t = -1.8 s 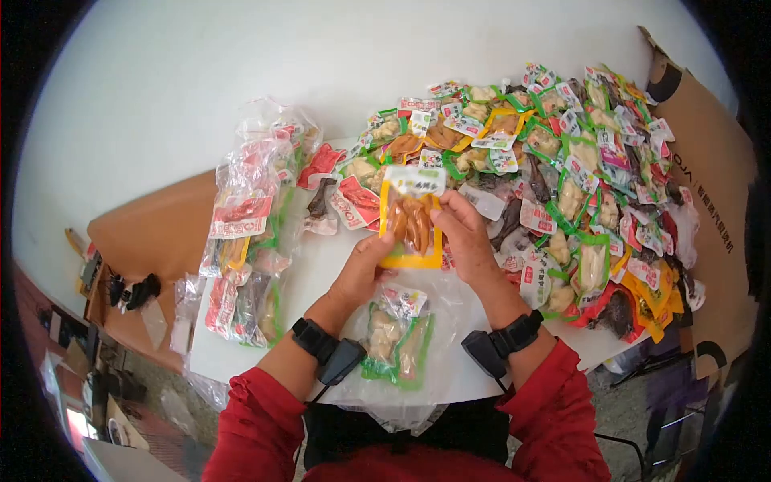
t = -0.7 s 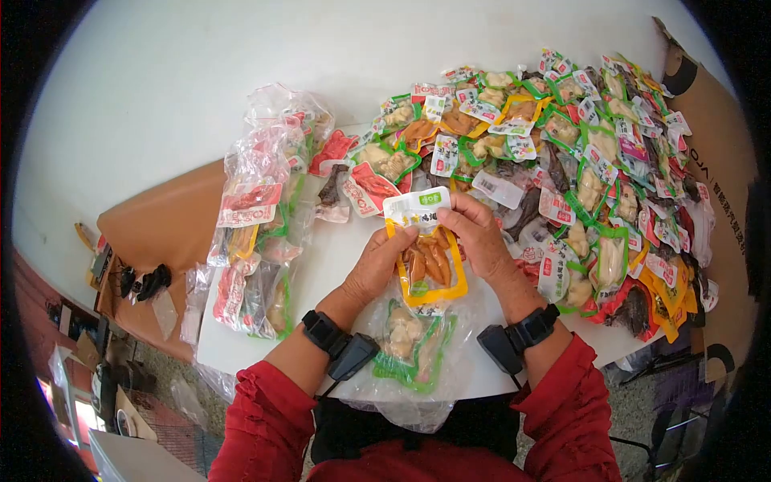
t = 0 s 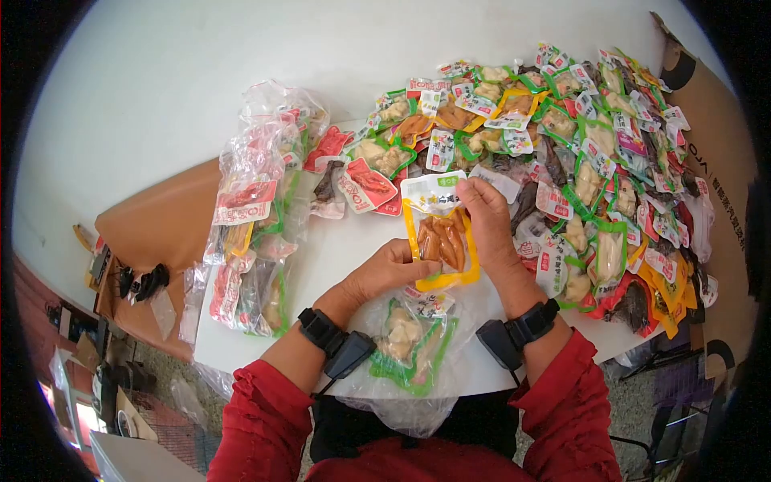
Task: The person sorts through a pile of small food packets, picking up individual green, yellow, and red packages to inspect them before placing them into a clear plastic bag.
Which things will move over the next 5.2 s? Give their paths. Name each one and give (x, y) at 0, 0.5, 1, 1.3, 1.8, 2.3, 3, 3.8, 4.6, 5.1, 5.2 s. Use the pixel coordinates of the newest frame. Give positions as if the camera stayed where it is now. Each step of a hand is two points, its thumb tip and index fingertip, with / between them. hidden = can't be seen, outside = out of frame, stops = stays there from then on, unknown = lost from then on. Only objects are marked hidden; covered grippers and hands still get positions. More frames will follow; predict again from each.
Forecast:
yellow chicken wing packet: (440, 231) (441, 232) (443, 233) (444, 233) (453, 224) (457, 216) (455, 220) (450, 208) stops
left hand: (435, 261)/(444, 259) (436, 272)/(446, 262) (436, 273)/(447, 262) (437, 273)/(448, 262) (441, 273)/(450, 261) (441, 275)/(454, 260) (442, 267)/(447, 269) (431, 243)/(437, 248) (432, 243)/(438, 251) (434, 250)/(440, 251) (434, 250)/(440, 251)
right hand: (460, 183)/(452, 198) (460, 184)/(447, 187) (460, 189)/(439, 190) (463, 185)/(438, 188) (484, 172)/(450, 175) (491, 170)/(459, 169) (459, 195)/(454, 177) (495, 165)/(455, 163) (492, 166)/(457, 164) (458, 192)/(455, 173) (459, 191)/(456, 175)

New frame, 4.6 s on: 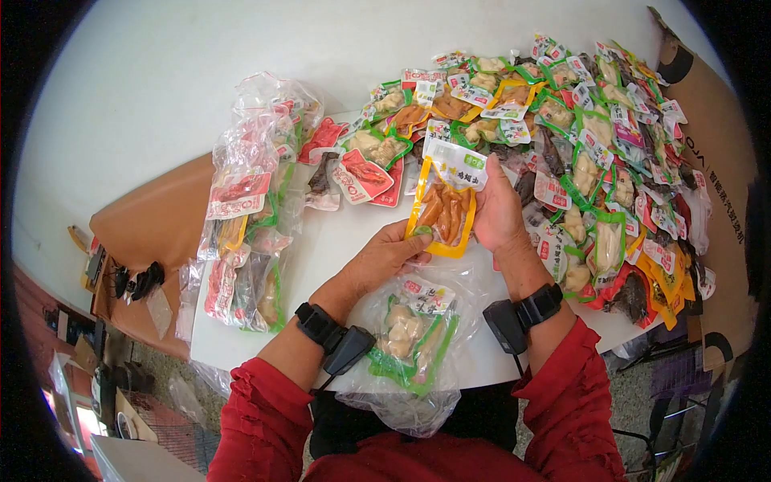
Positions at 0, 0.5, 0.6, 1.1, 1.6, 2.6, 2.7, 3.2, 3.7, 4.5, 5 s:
yellow chicken wing packet: (448, 200) (447, 201) (448, 201) (448, 200) (437, 184) (437, 200) (438, 200) (437, 196) (452, 179) (416, 332) (428, 335)
clear plastic bag with green packets: (414, 328) (414, 328) (414, 328) (414, 326) (412, 323) (412, 320) (412, 320) (411, 319) (412, 318) (408, 309) (417, 316)
left hand: (430, 233)/(436, 241) (433, 241)/(439, 242) (433, 241)/(439, 242) (430, 237)/(436, 240) (410, 211)/(416, 223) (390, 203)/(398, 195) (379, 199)/(398, 198) (410, 210)/(422, 216) (413, 219)/(416, 228) (398, 209)/(397, 207) (401, 203)/(405, 209)
right hand: (491, 155)/(455, 153) (456, 182)/(453, 163) (457, 180)/(453, 164) (489, 159)/(457, 154) (468, 167)/(455, 170) (476, 165)/(455, 153) (480, 164)/(458, 153) (482, 162)/(458, 159) (480, 160)/(475, 156) (431, 268)/(415, 270) (429, 219)/(401, 229)

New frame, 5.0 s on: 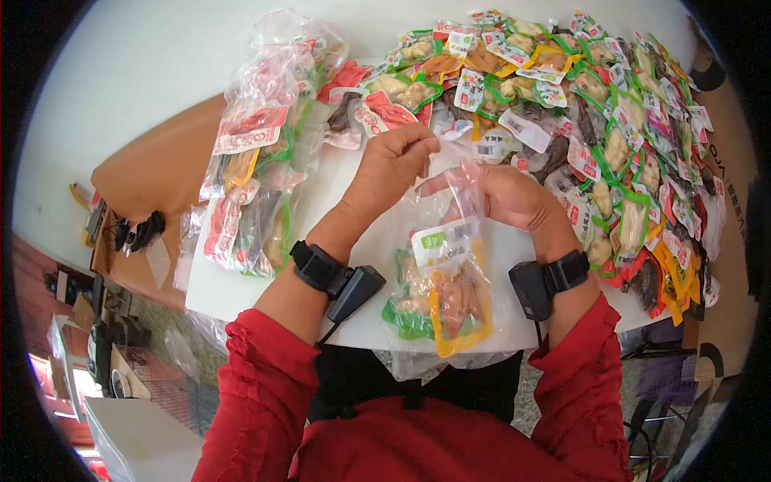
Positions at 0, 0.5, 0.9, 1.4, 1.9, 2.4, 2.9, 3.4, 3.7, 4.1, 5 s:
yellow chicken wing packet: (453, 289) (475, 263) (475, 268) (475, 266) (476, 264) (477, 265) (479, 275) stops
clear plastic bag with green packets: (441, 268) (452, 249) (449, 256) (447, 247) (444, 247) (446, 249) (447, 265) (452, 253) (432, 248) (456, 269) (456, 269)
clear duck leg packet: (342, 117) (342, 117) (342, 117) (342, 117) (342, 117) (342, 117) (335, 111) (352, 88) (449, 84) (471, 114) (483, 139)
left hand: (435, 143)/(438, 151) (444, 154)/(444, 163) (441, 156)/(442, 157) (430, 151)/(435, 157) (421, 148)/(425, 153) (440, 160)/(446, 165) (441, 193)/(445, 163) (444, 180)/(453, 156) (402, 125)/(431, 117) (385, 114)/(444, 129) (442, 149)/(463, 173)
right hand: (468, 162)/(432, 171) (473, 202)/(466, 202) (460, 189)/(451, 183) (464, 153)/(447, 155) (451, 174)/(444, 174) (444, 145)/(438, 108) (330, 152)/(335, 129) (356, 86)/(366, 87) (493, 79)/(484, 81) (544, 110)/(541, 111) (517, 117)/(492, 111)

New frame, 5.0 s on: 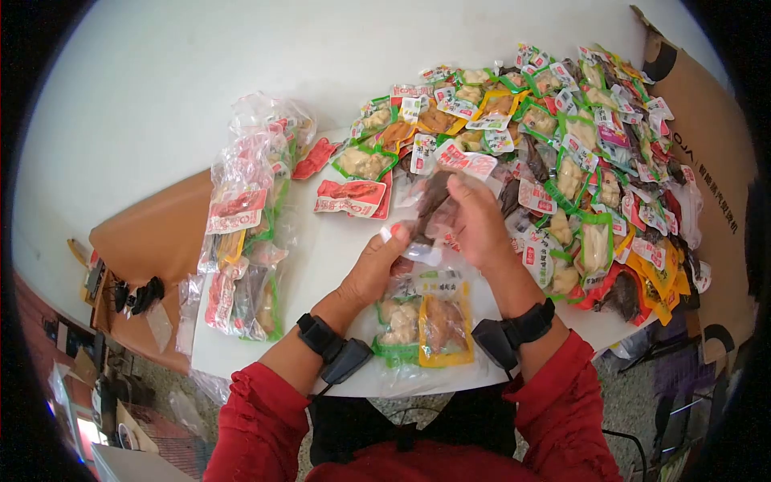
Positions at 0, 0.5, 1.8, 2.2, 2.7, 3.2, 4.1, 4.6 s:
clear duck leg packet: (436, 200) (422, 247) (423, 246) (424, 243) (425, 242) (439, 223) (445, 222) (430, 207)
left hand: (392, 221)/(418, 236) (401, 222)/(411, 223) (373, 211)/(403, 223) (401, 229)/(411, 230) (399, 226)/(408, 230) (434, 273)/(445, 249) (425, 274)/(432, 226) (411, 240)/(419, 240)
right hand: (455, 179)/(435, 176) (408, 231)/(406, 218) (425, 209)/(422, 216) (428, 206)/(427, 214) (431, 206)/(436, 219) (452, 185)/(447, 195) (463, 185)/(449, 175) (472, 170)/(453, 164)

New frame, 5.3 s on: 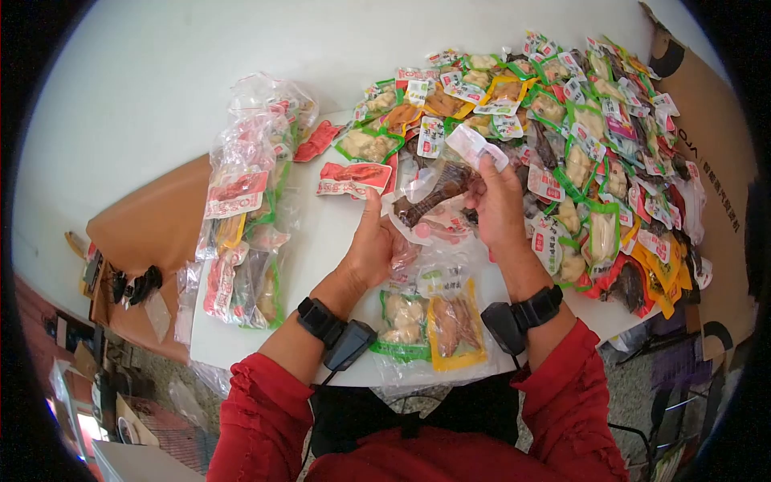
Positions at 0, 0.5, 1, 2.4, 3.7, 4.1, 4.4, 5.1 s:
yellow chicken wing packet: (454, 318) (454, 318) (454, 318) (447, 302) (453, 332) (455, 344) (456, 340) (464, 344)
clear plastic bag with green packets: (430, 311) (430, 311) (430, 311) (426, 298) (435, 298) (423, 310) (414, 308) (421, 334)
clear duck leg packet: (443, 186) (444, 184) (445, 183) (429, 193) (410, 310) (429, 326) (441, 323) (442, 327)
left hand: (390, 187)/(431, 200) (427, 229)/(433, 216) (423, 233)/(432, 222) (390, 217)/(404, 184) (447, 193)/(440, 192) (421, 204)/(427, 211) (419, 214)/(425, 214) (427, 244)/(428, 226)
right hand: (487, 155)/(474, 155) (495, 154)/(477, 155) (492, 153)/(475, 154) (475, 155)/(479, 157) (418, 239)/(413, 244) (431, 229)/(425, 237) (413, 195)/(411, 193) (312, 156)/(307, 155)

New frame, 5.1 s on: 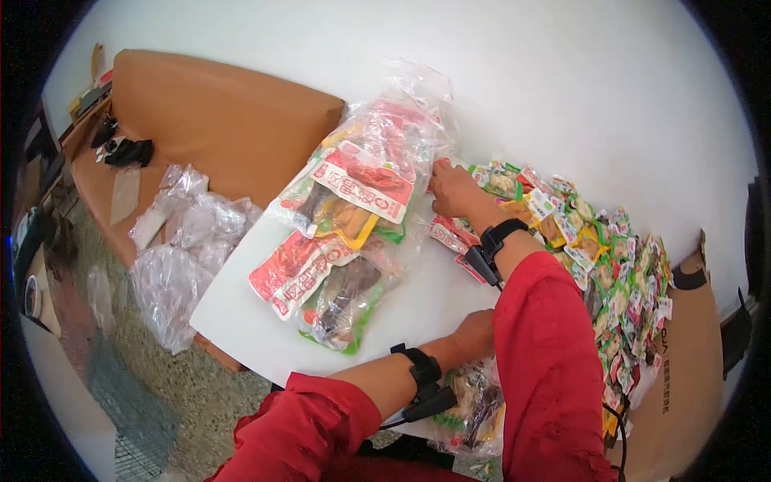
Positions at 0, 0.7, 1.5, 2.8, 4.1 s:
clear plastic bag with green packets: (470, 404) (488, 382) (486, 397) (490, 402) (490, 402)
red and white snack packet: (441, 169) (553, 237) (502, 294) (540, 314) (520, 320)
left hand: (510, 340)/(514, 326) (512, 292)/(520, 305) (517, 293)/(519, 290) (536, 330)/(534, 332) (518, 331)/(527, 322)
right hand: (443, 195)/(436, 188) (601, 240)/(595, 229) (519, 337)/(517, 321) (571, 317)/(567, 307) (558, 316)/(546, 314)

